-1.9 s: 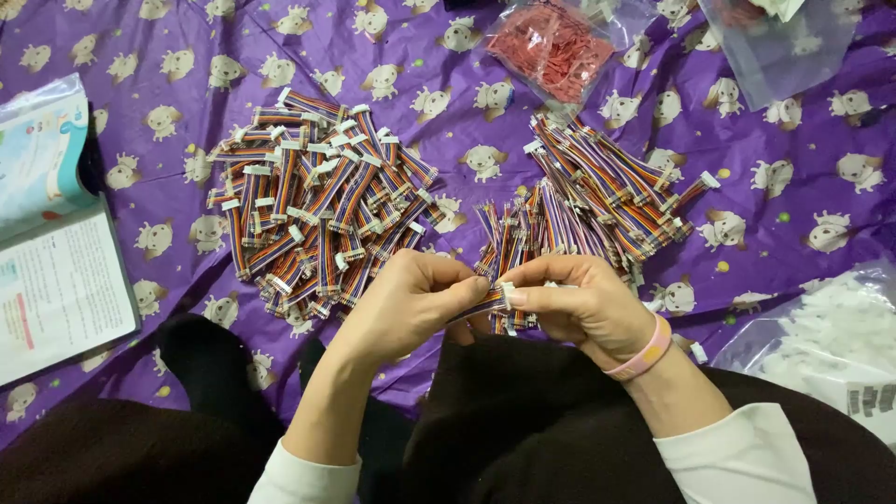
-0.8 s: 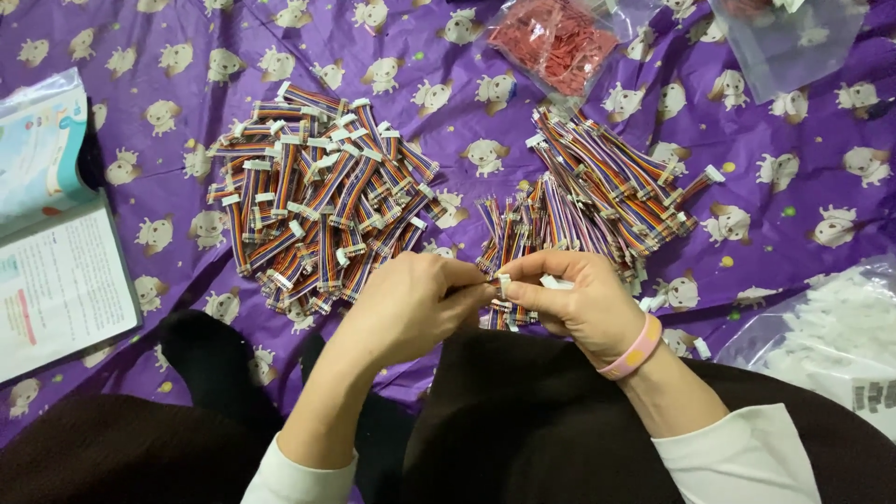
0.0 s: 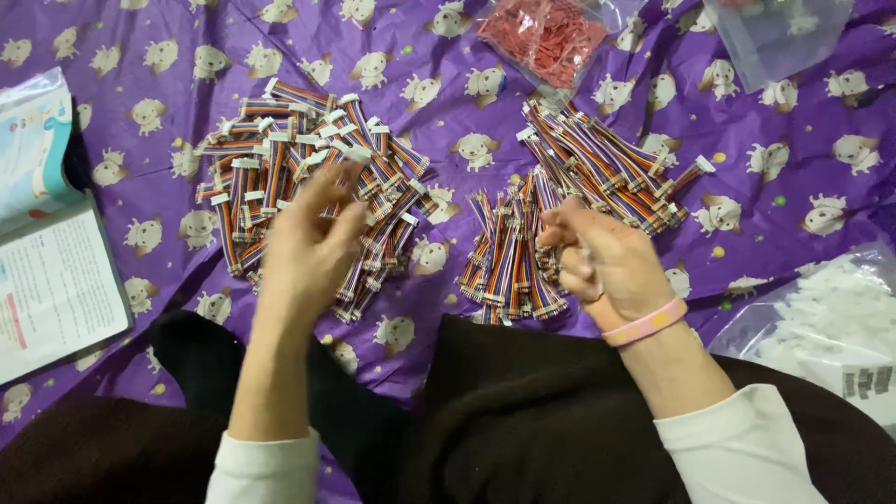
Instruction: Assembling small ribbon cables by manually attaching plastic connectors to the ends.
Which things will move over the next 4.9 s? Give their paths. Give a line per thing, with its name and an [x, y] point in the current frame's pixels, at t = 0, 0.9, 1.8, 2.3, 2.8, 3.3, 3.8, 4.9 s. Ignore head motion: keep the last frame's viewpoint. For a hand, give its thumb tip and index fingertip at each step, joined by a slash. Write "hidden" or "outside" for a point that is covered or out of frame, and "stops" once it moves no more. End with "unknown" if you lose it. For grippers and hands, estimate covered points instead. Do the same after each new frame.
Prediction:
multicolored ribbon cable: [333, 182] [342, 134] stops
multicolored ribbon cable: hidden [508, 271] [474, 246] [484, 304] [495, 314] [489, 291] [481, 295] [476, 292]
white plastic connector: hidden hidden hidden hidden hidden hidden [510, 252] [503, 281]
handful of white plastic connectors: [587, 260] hidden [534, 289] [544, 288] [553, 287] [563, 286] [552, 284] [563, 298]
left hand: [363, 208]/[355, 170] [509, 270]/[506, 260] [483, 250]/[500, 246] [495, 269]/[514, 265] [521, 282]/[524, 293] [504, 264]/[516, 272] [498, 263]/[514, 269] [480, 303]/[486, 313]
right hand: [572, 200]/[549, 213] [520, 256]/[508, 269] [491, 301]/[502, 307] [525, 240]/[509, 253] [517, 244]/[514, 260] [527, 231]/[511, 238] [522, 255]/[503, 231] [520, 284]/[505, 273]

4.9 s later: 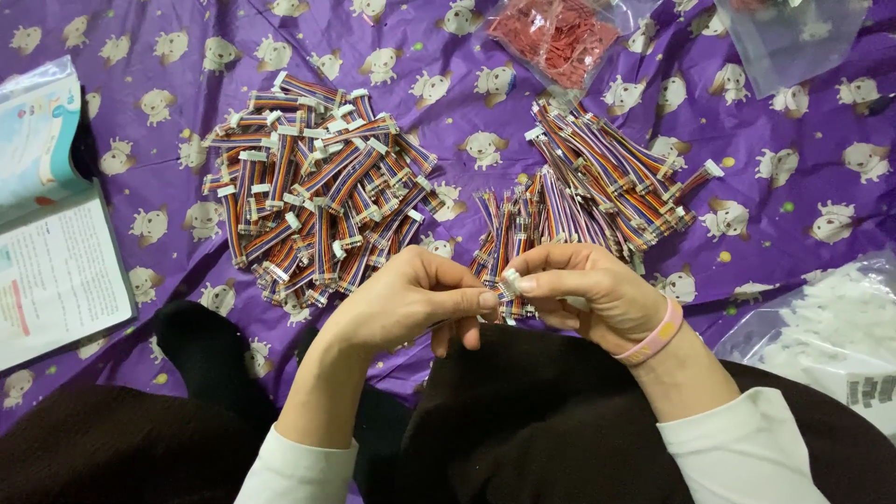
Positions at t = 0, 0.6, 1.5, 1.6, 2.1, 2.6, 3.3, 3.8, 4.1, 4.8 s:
handful of white plastic connectors: [571, 300] [558, 277] [555, 278] [555, 277] [553, 275] [554, 274] [547, 277] [556, 271] [564, 265] [554, 274]
left hand: [489, 302]/[495, 313] [491, 298]/[491, 316] [489, 313]/[489, 325] [487, 309]/[486, 324] [488, 302]/[487, 314] [484, 300]/[486, 318] [483, 300]/[491, 309] [482, 279]/[487, 296] [493, 290]/[505, 287] [485, 284]/[484, 308]
right hand: [529, 285]/[513, 274] [523, 292]/[506, 274] [516, 298]/[507, 282] [516, 296]/[508, 280] [519, 293]/[510, 279] [519, 291]/[510, 278] [499, 293]/[499, 274] [514, 284]/[508, 266] [519, 274]/[514, 256] [506, 283]/[506, 265]

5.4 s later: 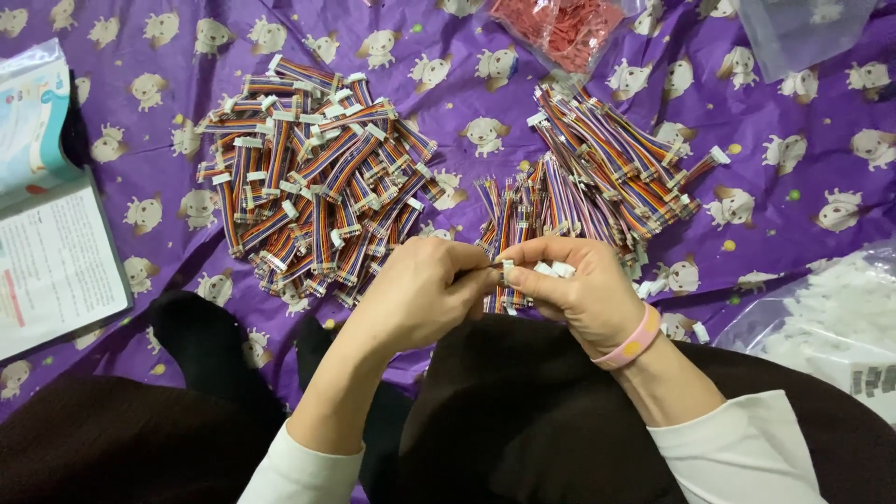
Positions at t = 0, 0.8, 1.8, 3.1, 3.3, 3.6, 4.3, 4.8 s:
multicolored ribbon cable: [491, 267] [345, 198] stops
multicolored ribbon cable: hidden hidden [512, 241] [515, 313] [513, 313] [513, 280] [509, 279] [489, 280]
white plastic connector: [507, 270] [347, 161] stops
handful of white plastic connectors: [554, 269] [597, 244] [552, 285] hidden hidden hidden hidden [564, 266]
left hand: [488, 279]/[478, 309] [413, 228]/[404, 211] [516, 264]/[509, 284] [541, 284]/[538, 304] [546, 279]/[537, 304] [525, 249]/[533, 260] [527, 259]/[534, 259] [500, 263]/[507, 259]
right hand: [507, 277]/[507, 261] [588, 179]/[561, 190] [507, 308]/[509, 310] [528, 243]/[535, 269] [522, 245]/[522, 259] [542, 217]/[532, 237] [536, 228]/[530, 234] [552, 242]/[527, 227]

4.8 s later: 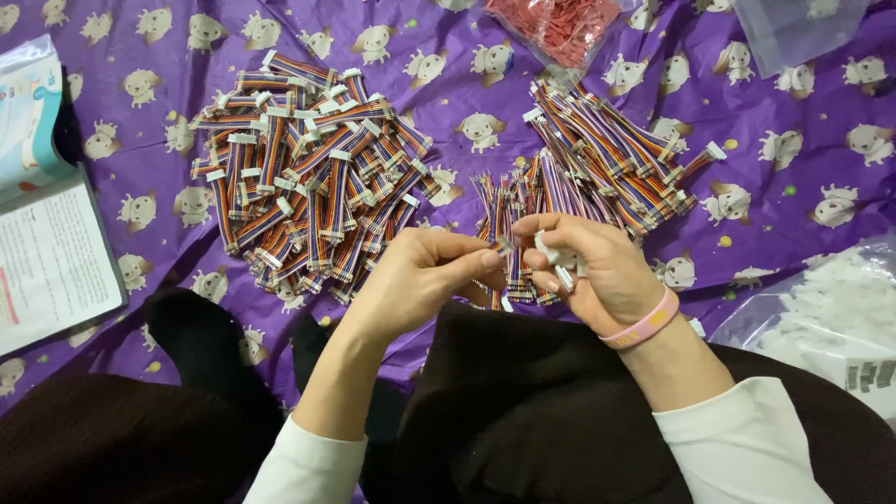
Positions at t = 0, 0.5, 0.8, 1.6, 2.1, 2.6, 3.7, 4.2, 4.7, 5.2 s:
multicolored ribbon cable: [484, 276] [493, 273] [506, 282] [484, 279] [481, 281] [482, 280] [482, 264] stops
left hand: [495, 259]/[502, 254] [500, 273]/[512, 268] [508, 289]/[522, 286] [487, 284]/[496, 291] [485, 291]/[490, 304] [488, 290]/[488, 303] [489, 284]/[492, 295] [478, 273]/[483, 293] [485, 267]/[486, 292] [478, 268]/[473, 305]
right hand: [547, 237]/[522, 223] [525, 273]/[512, 254] [523, 264]/[515, 250] [518, 272]/[505, 251] [513, 278]/[504, 246] [509, 284]/[499, 251] [497, 275]/[498, 250] [502, 269]/[503, 246] stops

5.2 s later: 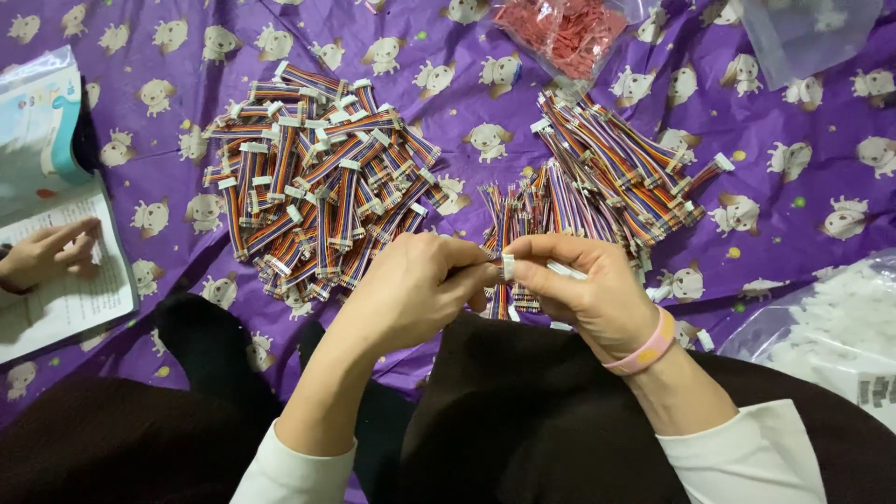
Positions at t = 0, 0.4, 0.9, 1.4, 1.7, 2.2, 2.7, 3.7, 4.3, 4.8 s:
multicolored ribbon cable: [491, 263] [496, 265] [498, 260] [463, 246] [348, 170] stops
multicolored ribbon cable: hidden hidden hidden hidden hidden hidden hidden [491, 246] [506, 312] [491, 269]
white plastic connector: [508, 266] [511, 267] [515, 263] [484, 243] [354, 129] stops
handful of white plastic connectors: [564, 270] [563, 272] [568, 268] [604, 259] [610, 256] [622, 249] [635, 241] hidden hidden hidden
left hand: [488, 273]/[482, 310] [488, 278]/[474, 313] [497, 277]/[492, 307] [467, 260]/[470, 265] [423, 232]/[412, 212] [545, 288]/[522, 301] [520, 282]/[519, 299] [498, 242]/[521, 243] [538, 275]/[553, 284] [492, 236]/[499, 242]
right hand: [513, 269]/[510, 252] [508, 272]/[510, 253] [515, 268]/[517, 250] [549, 252]/[545, 256] [548, 327]/[586, 323] [565, 317]/[584, 323] [648, 213]/[656, 213] [507, 292]/[511, 290] [535, 240]/[531, 262] [529, 234]/[523, 245]

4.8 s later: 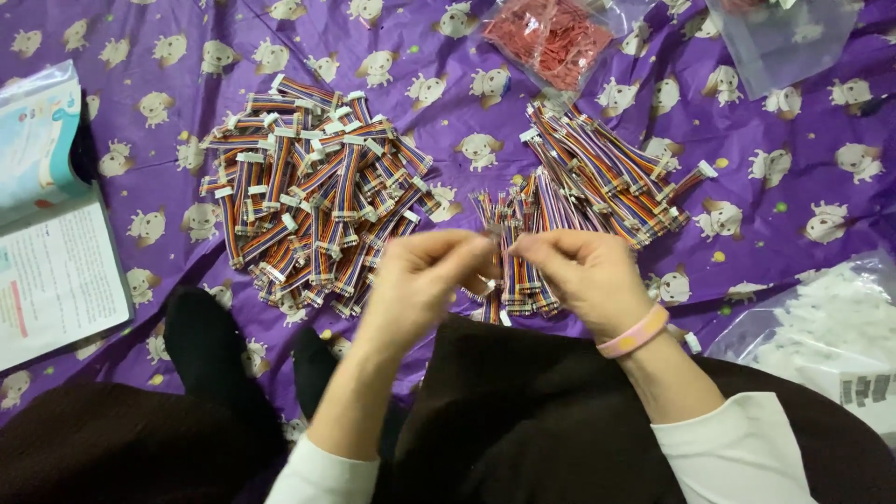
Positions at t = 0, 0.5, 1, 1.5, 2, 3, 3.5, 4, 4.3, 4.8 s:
multicolored ribbon cable: [487, 276] [474, 278] [477, 293] [475, 295] [472, 297] [472, 298] [479, 286] [479, 276] [482, 275] [477, 266]
handful of white plastic connectors: hidden hidden [542, 282] [539, 280] [538, 279] [542, 282] [550, 275] [546, 272] [546, 273] [548, 265]
left hand: [489, 244]/[495, 250] [478, 273]/[485, 281] [477, 307]/[481, 312] [475, 304]/[475, 315] [469, 305]/[470, 317] [470, 306]/[474, 317] [479, 304]/[482, 317] [479, 300]/[481, 322] [473, 282]/[469, 310] [473, 282]/[472, 303]
right hand: [524, 242]/[518, 253] [490, 292]/[493, 289] [509, 287]/[495, 278] [509, 294]/[497, 276] [505, 294]/[493, 276] [496, 298]/[494, 279] [503, 286]/[502, 268] [500, 279]/[500, 262] [498, 278]/[498, 260] [498, 272]/[497, 257]

